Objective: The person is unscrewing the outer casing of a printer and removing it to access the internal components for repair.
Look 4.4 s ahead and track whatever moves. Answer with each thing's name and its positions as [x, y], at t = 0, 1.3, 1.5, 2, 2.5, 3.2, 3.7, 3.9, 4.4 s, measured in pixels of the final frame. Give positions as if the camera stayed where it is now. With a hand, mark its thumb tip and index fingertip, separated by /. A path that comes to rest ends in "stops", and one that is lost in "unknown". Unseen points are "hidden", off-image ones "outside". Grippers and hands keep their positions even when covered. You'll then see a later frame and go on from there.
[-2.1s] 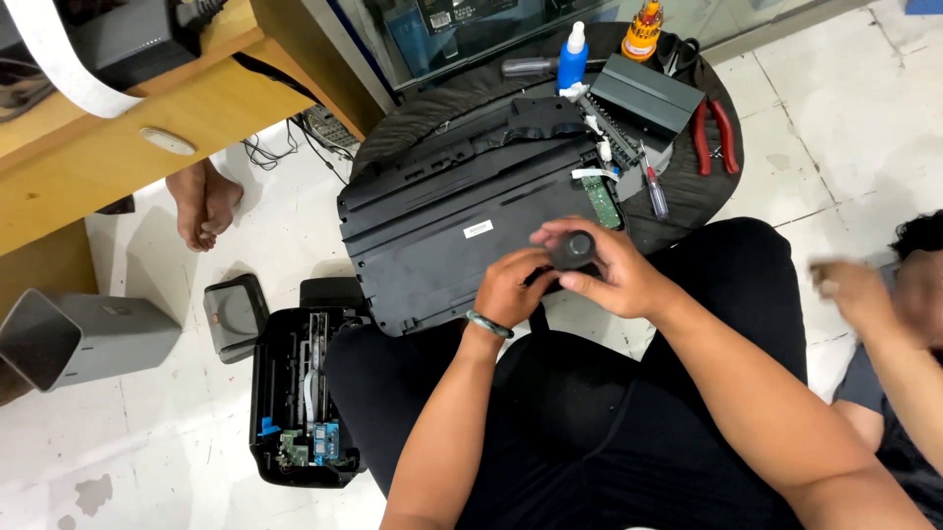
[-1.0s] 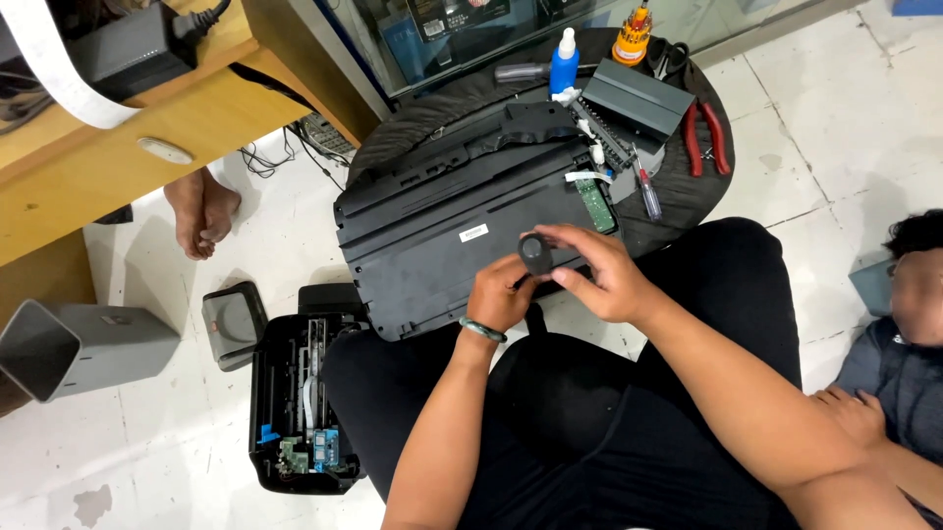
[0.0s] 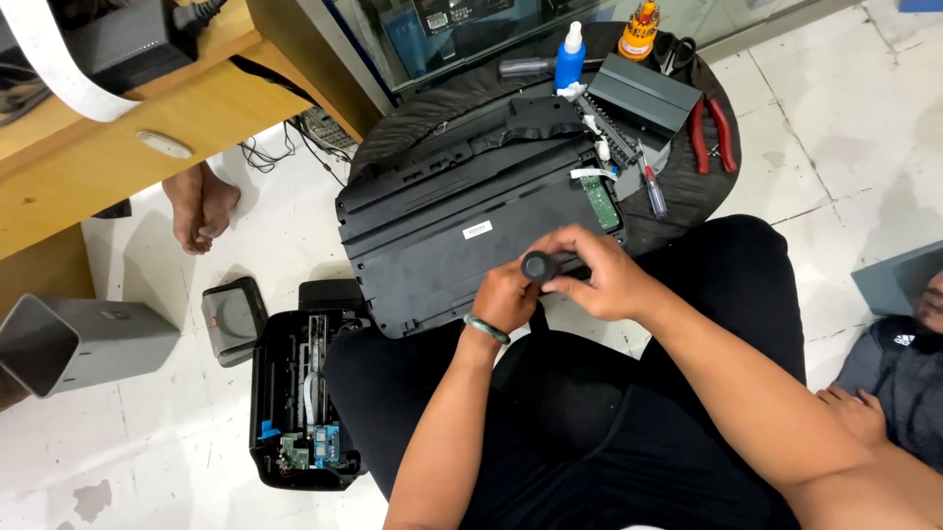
large black-handled screwdriver: [541, 268] [559, 272] [563, 260] [560, 261] [558, 267] [552, 276] [556, 265] [561, 264] [542, 278]
left hand: [536, 277]/[547, 275] [549, 278]/[549, 276] [547, 271]/[548, 274] [555, 271]/[554, 274] [548, 275]/[551, 279] [547, 273]/[558, 268] [548, 272]/[558, 266] [544, 275]/[561, 267] [546, 281]/[549, 278]
right hand: [539, 283]/[546, 253] [533, 295]/[538, 259] [529, 276]/[553, 248] [553, 282]/[538, 244] [540, 278]/[542, 248] [525, 289]/[537, 253] [535, 277]/[537, 247] [539, 269]/[551, 246] [527, 299]/[527, 257]

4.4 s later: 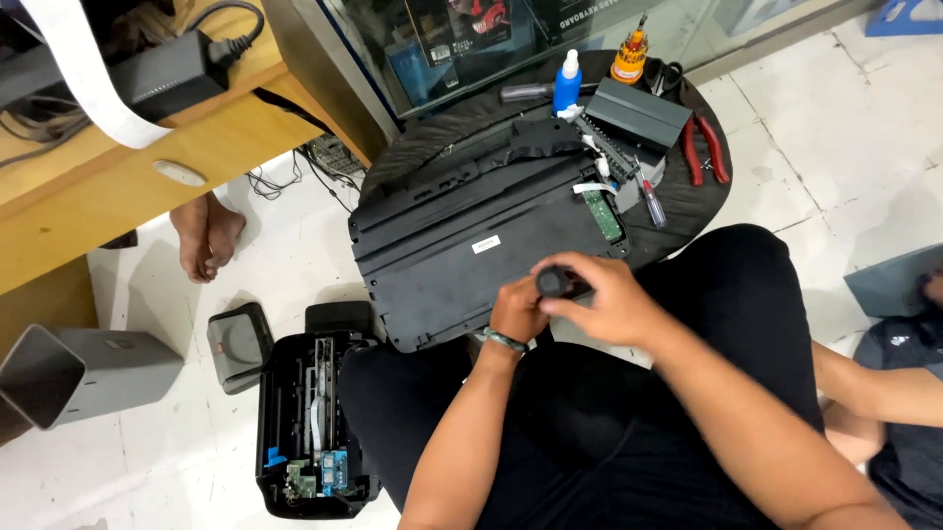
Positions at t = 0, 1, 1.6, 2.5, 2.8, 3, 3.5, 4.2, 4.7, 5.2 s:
large black-handled screwdriver: [556, 283] [584, 278] [574, 278] [751, 141] [731, 145] [728, 144] [693, 141] [719, 163] [716, 162] [714, 154]
left hand: [555, 292]/[558, 288] [564, 286]/[574, 285] [557, 289]/[567, 275] [549, 265]/[558, 254] [552, 261]/[561, 254] [553, 261]/[561, 254] [551, 260]/[561, 253] [545, 256]/[555, 249] [431, 233]/[433, 219] [403, 232]/[403, 218]
right hand: [542, 303]/[541, 264] [566, 286]/[578, 257] [553, 290]/[568, 258] [715, 157]/[750, 157] [708, 155]/[744, 154] [715, 165]/[743, 153] [679, 156]/[704, 127] [715, 175]/[713, 160] [711, 176]/[715, 155] [706, 169]/[713, 149]

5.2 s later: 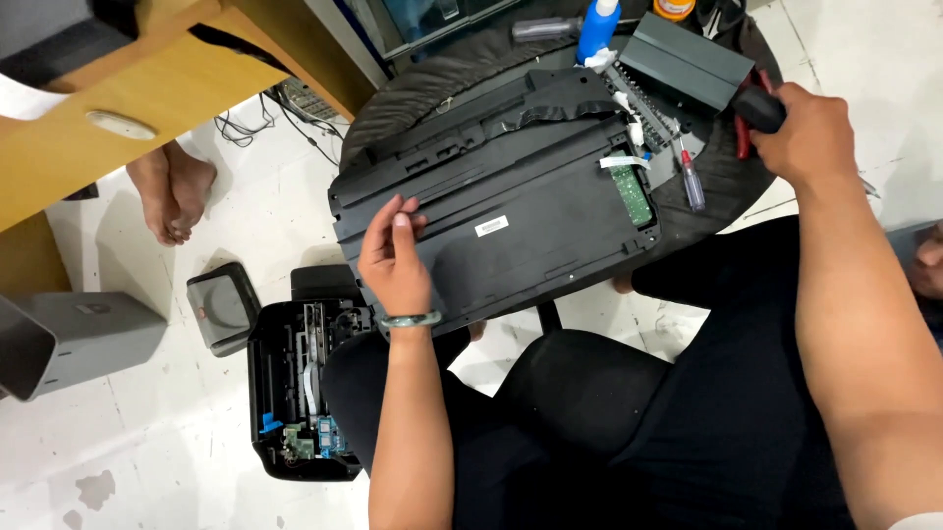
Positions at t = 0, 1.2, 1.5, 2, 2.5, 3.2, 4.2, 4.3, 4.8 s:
large black-handled screwdriver: [769, 115] [769, 108] [766, 109] [763, 113] [766, 114] [742, 106] [689, 130] [683, 134] [656, 148]
left hand: [398, 219]/[398, 200] [470, 211]/[477, 196] [470, 209]/[480, 197] [472, 210]/[482, 199] [472, 209]/[483, 198] [473, 210]/[485, 199] [479, 212]/[489, 206] stops
right hand: [757, 133]/[768, 108] [762, 130]/[778, 106] [759, 129]/[779, 117] [756, 133]/[775, 116] [758, 136]/[782, 120] [722, 115]/[746, 91] [656, 145]/[667, 135] [651, 148]/[663, 135] [635, 156]/[651, 147]

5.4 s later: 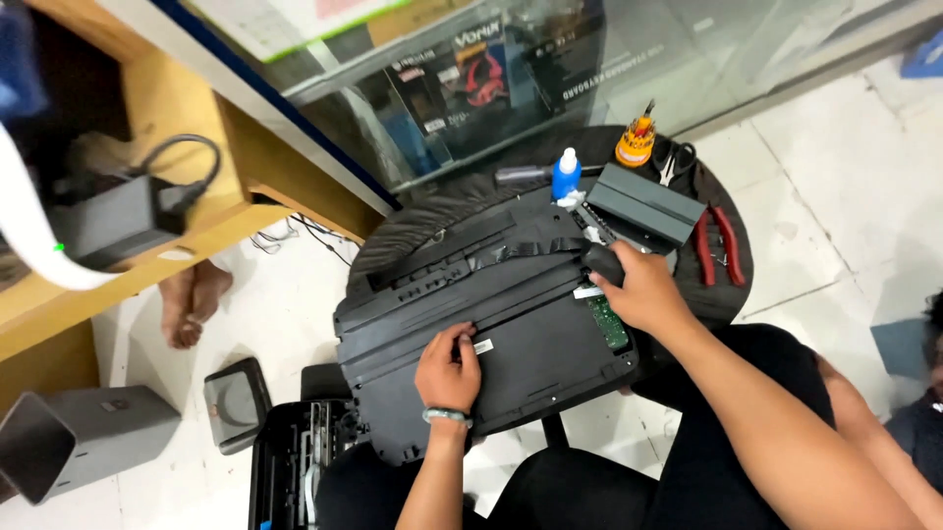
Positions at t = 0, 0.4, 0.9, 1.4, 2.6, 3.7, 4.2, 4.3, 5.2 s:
large black-handled screwdriver: [606, 268] [587, 277] [599, 261] [546, 338] [486, 389] [474, 393] [470, 403] [468, 405] [472, 397]
left hand: [464, 336]/[471, 328] [468, 332]/[476, 322] [468, 328]/[475, 318] [456, 338]/[468, 323] [361, 390]/[377, 386] [378, 385]/[370, 392] [359, 382]/[335, 372] [359, 379]/[337, 369] [444, 414]/[444, 392]
right hand: [595, 280]/[606, 258] [592, 289]/[593, 268] [588, 271]/[598, 253] [534, 361]/[540, 331] [474, 418]/[483, 401] [471, 418]/[477, 398] [472, 424]/[481, 388] stops

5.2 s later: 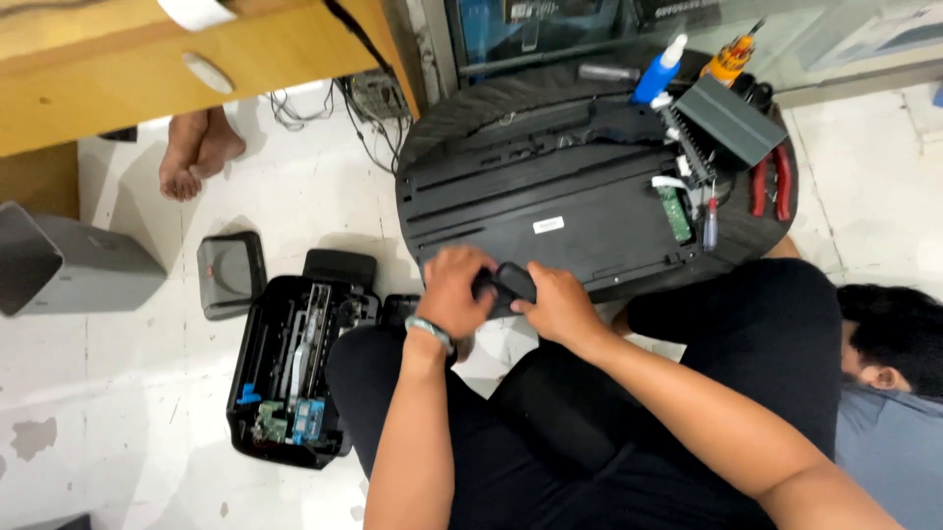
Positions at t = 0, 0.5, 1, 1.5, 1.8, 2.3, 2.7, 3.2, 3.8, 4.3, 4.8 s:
large black-handled screwdriver: [520, 284] [526, 282] [525, 283] [579, 250] [577, 281] [575, 282] [571, 284] [558, 293] [533, 314] [533, 317] [551, 323]
left hand: [489, 295]/[494, 273] [512, 317]/[506, 304] [506, 314]/[505, 307] [511, 314]/[508, 303] [507, 310]/[507, 304] [510, 311]/[507, 306] [510, 311]/[507, 305] [508, 310]/[508, 305] [508, 308]/[505, 306] [503, 303]/[501, 307] [515, 322]/[513, 308]
right hand: [516, 305]/[531, 280] [517, 304]/[534, 283] [513, 306]/[532, 281] [584, 250]/[570, 223] [603, 286]/[581, 260] [609, 280]/[577, 265] [598, 286]/[571, 268] [572, 302]/[542, 284] [514, 339]/[526, 300] [544, 326]/[516, 290] [527, 334]/[537, 302]

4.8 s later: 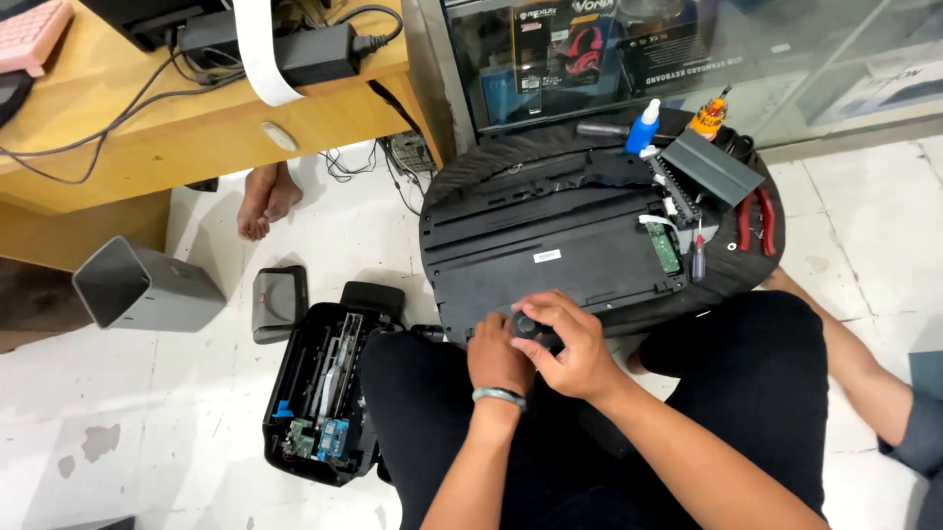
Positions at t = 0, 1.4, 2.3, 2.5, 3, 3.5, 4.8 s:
large black-handled screwdriver: [530, 328] [530, 323] [537, 326] [538, 319] [538, 322] [537, 319] [540, 309]
left hand: [519, 345]/[517, 332] [520, 334]/[513, 319] [522, 329]/[515, 313] [523, 331]/[512, 313] stops
right hand: [510, 337]/[518, 310] [540, 329]/[517, 308] [535, 333]/[522, 305] [533, 326]/[528, 301] [535, 328]/[522, 301] [520, 329]/[526, 295] [524, 319]/[527, 298]

